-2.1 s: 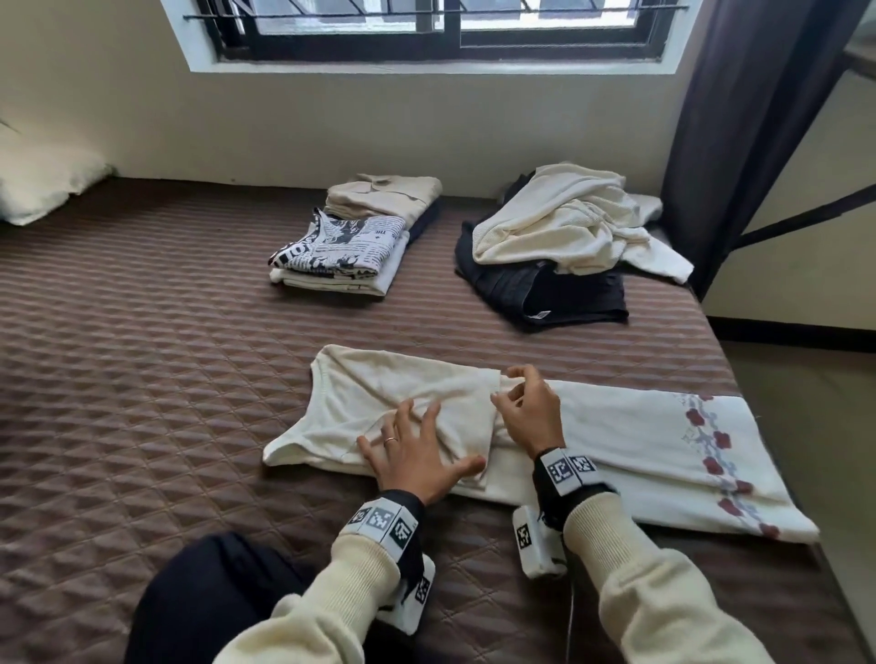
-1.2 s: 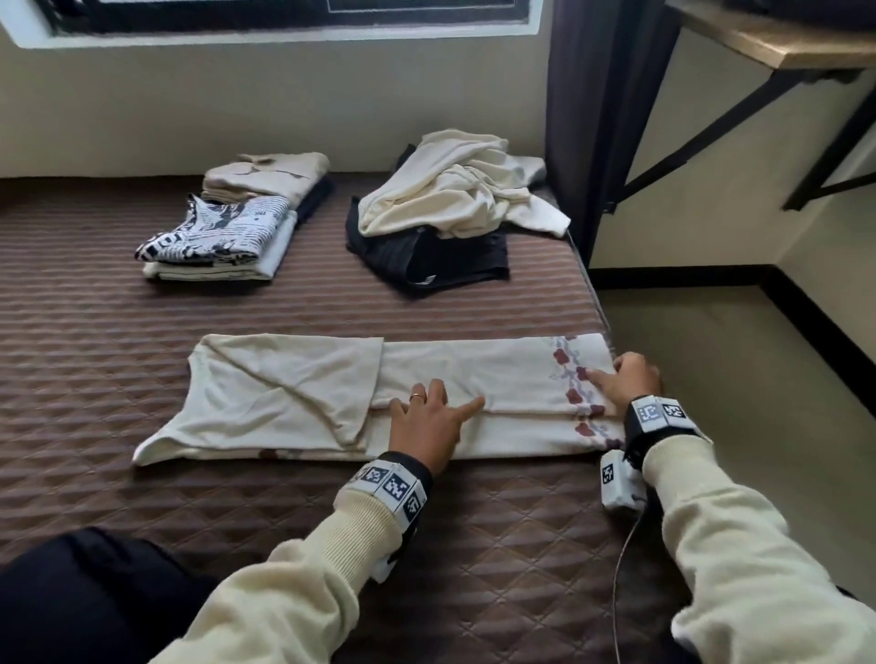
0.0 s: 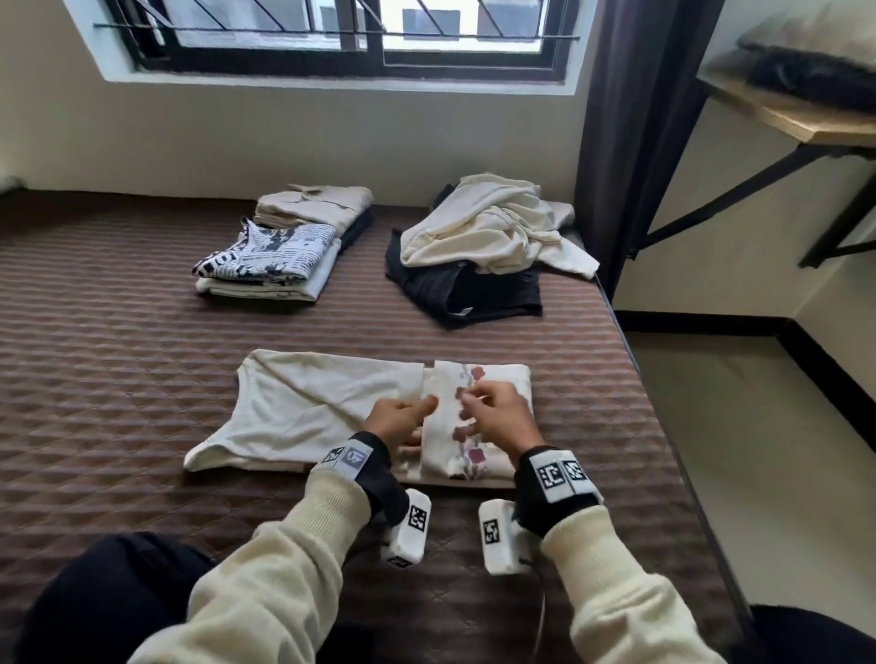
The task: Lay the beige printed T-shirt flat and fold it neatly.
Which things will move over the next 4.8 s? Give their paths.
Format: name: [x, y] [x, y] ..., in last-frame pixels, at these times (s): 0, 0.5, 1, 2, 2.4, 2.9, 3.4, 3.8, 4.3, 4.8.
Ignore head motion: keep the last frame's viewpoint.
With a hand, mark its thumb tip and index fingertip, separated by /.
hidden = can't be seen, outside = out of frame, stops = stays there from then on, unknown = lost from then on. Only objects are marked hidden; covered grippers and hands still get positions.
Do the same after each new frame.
beige printed T-shirt: [376, 408] [379, 408] [364, 415] [378, 412] [388, 410] [394, 413] [390, 404] [389, 316] [430, 422] [434, 427]
left hand: [438, 395]/[432, 415] [444, 375]/[445, 361] [410, 407]/[387, 386] [322, 347]/[338, 383] [339, 404]/[337, 407] [396, 428]/[388, 385] [379, 410]/[380, 406] [328, 318]/[393, 328] [377, 442]/[364, 442] [357, 448]/[357, 464]
right hand: [464, 395]/[459, 400] [538, 398]/[533, 409] [479, 414]/[506, 422] [337, 365]/[343, 371] [412, 422]/[414, 387] [416, 416]/[410, 391] [410, 400]/[426, 395] [419, 363]/[412, 327] [471, 434]/[482, 424] [507, 439]/[505, 454]

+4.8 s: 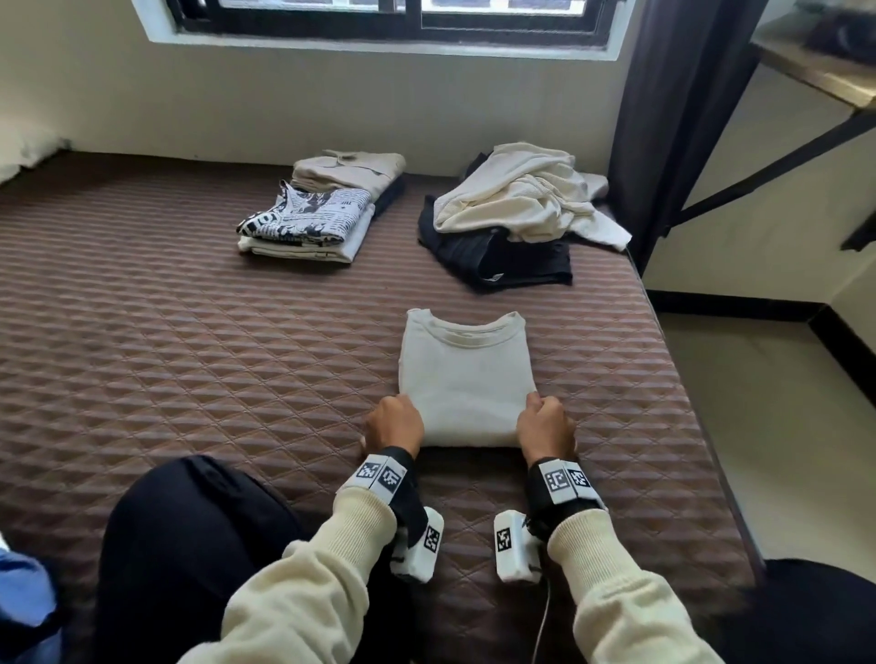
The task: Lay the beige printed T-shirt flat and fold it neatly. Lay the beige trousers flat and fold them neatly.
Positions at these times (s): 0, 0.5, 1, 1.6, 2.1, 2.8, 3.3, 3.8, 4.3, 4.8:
beige printed T-shirt: [467, 381] [470, 381] [469, 383] [467, 389] [465, 398] [469, 386] [504, 408] [483, 342] [346, 255] [298, 174]
left hand: [395, 396]/[393, 412] [409, 354]/[403, 370] [406, 385]/[401, 406] [394, 343]/[392, 371] [407, 320]/[398, 341] [427, 376]/[397, 394] [484, 407]/[496, 420] [455, 341]/[463, 326] [313, 258]/[317, 245] [277, 183]/[278, 181]
right hand: [537, 394]/[533, 409] [526, 364]/[526, 384] [538, 390]/[538, 413] [547, 327]/[543, 359] [512, 330]/[524, 352] [502, 407]/[526, 412] [536, 400]/[538, 393] [511, 347]/[515, 325] [372, 256]/[379, 238] [324, 169]/[335, 156]

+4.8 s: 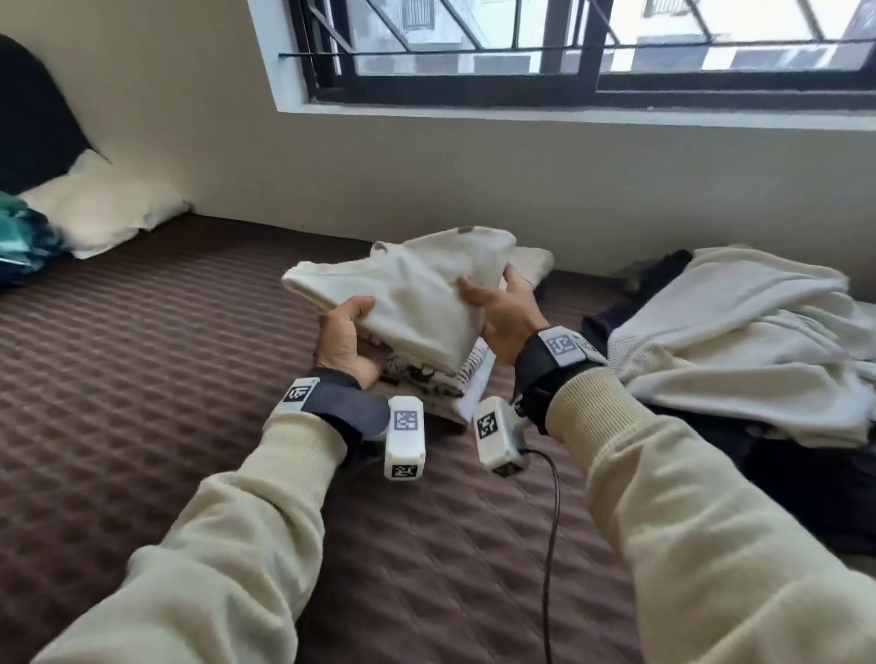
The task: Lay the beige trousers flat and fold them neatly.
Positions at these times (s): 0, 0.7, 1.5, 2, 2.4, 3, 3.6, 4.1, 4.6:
beige printed T-shirt: [413, 293] [417, 320] stops
beige trousers: [753, 342] [753, 342] [753, 342] [784, 356] outside hidden outside outside outside
left hand: [380, 304]/[382, 299] [380, 378]/[380, 372] [735, 477]/[702, 441] [734, 531]/[693, 456] outside unknown
right hand: [454, 289]/[471, 266] [507, 373]/[504, 357] [835, 461]/[868, 413] [857, 457]/[818, 445] unknown

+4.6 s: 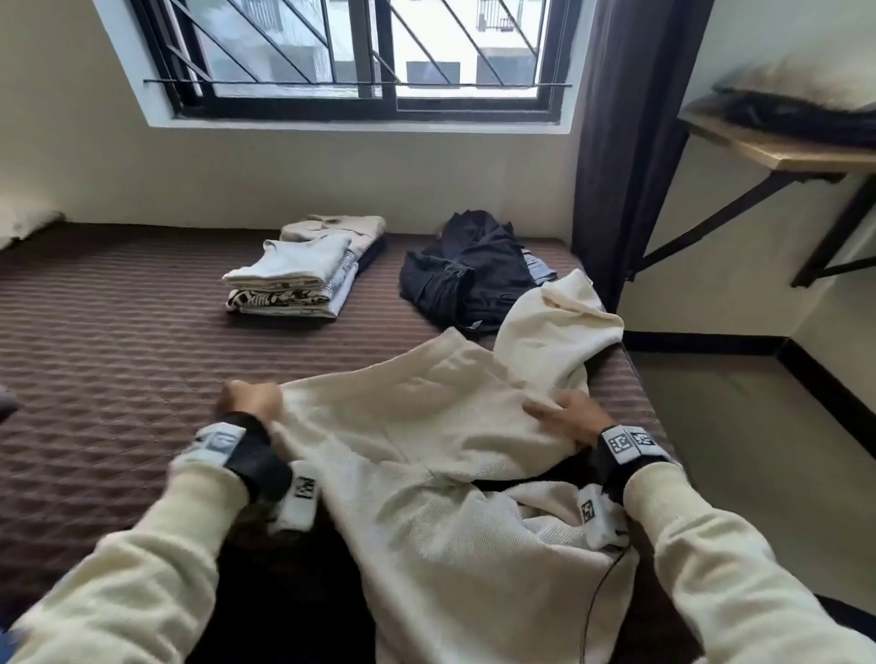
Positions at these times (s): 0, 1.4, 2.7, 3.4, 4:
beige trousers: [452, 465] [431, 426] [350, 411] [362, 422] [366, 418]
left hand: [273, 403]/[257, 408] [318, 283]/[312, 254] [234, 311]/[215, 297] [234, 333]/[226, 331] [273, 362]/[263, 348]
right hand: [521, 407]/[544, 424] [613, 313]/[611, 328] [455, 320]/[470, 319] [455, 368]/[466, 350] [477, 370]/[482, 354]

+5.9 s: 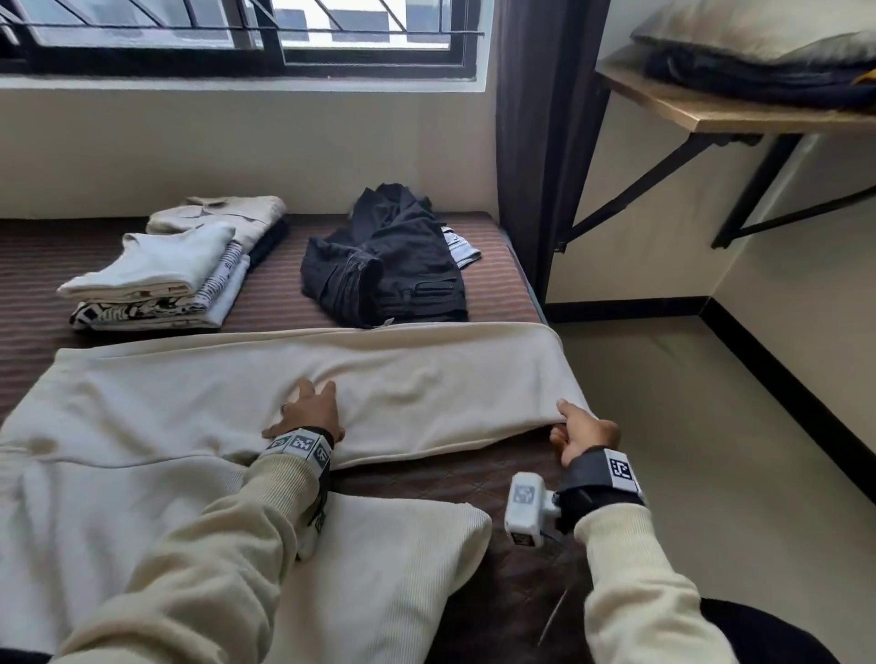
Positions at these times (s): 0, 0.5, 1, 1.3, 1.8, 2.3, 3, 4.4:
beige trousers: [253, 431] [254, 430] [263, 466] [264, 496] [211, 518] [277, 525] [288, 504] [294, 517]
left hand: [333, 406]/[327, 395] [336, 430]/[332, 386] [414, 473]/[414, 451] [448, 517]/[430, 489] [337, 508]/[326, 489] [432, 523]/[423, 493] [466, 603]/[470, 568] [437, 641]/[459, 553]
right hand: [551, 407]/[558, 420] [604, 375]/[624, 364] [472, 529]/[472, 504] [452, 507]/[457, 495] [381, 522]/[385, 531] [669, 431]/[666, 405] [622, 545]/[645, 564] [497, 454]/[500, 451]

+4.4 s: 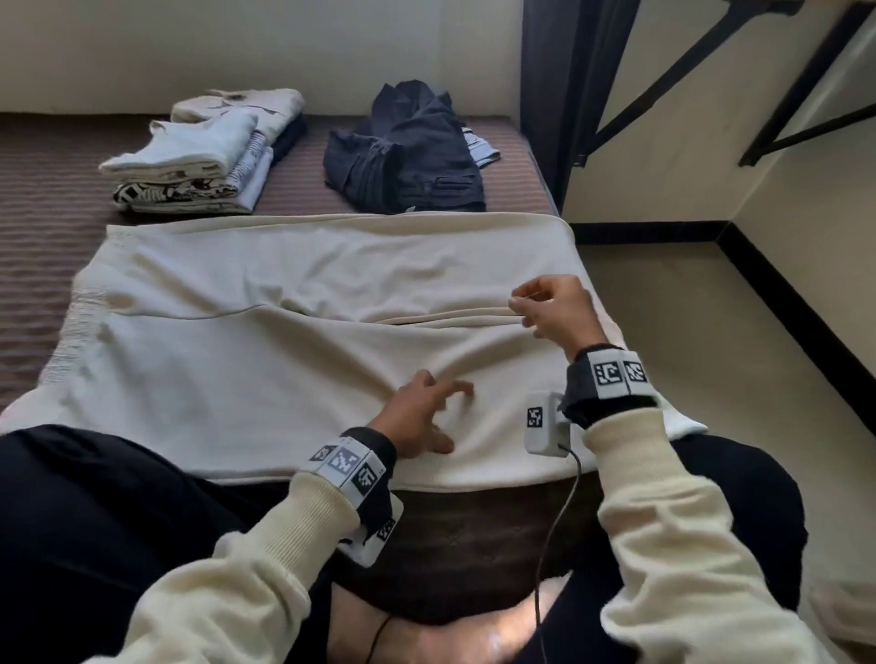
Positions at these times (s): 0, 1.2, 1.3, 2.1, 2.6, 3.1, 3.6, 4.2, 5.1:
beige trousers: [335, 342] [332, 336] [326, 335] [321, 334] [322, 339] [300, 294] [339, 344] [367, 360] [377, 347]
left hand: [453, 443]/[473, 384] [439, 412]/[467, 372] [405, 383]/[425, 356] [163, 255]/[149, 223] [164, 269]/[158, 212] [37, 149]/[54, 142] [31, 288]/[28, 273] [29, 386]/[25, 407] outside
right hand: [510, 301]/[513, 298] [601, 361]/[608, 348] [604, 362]/[616, 352] [398, 212]/[388, 205] [414, 214]/[413, 207] [449, 147]/[448, 136] [469, 265]/[460, 252] [395, 427]/[379, 386] [347, 416]/[347, 399]

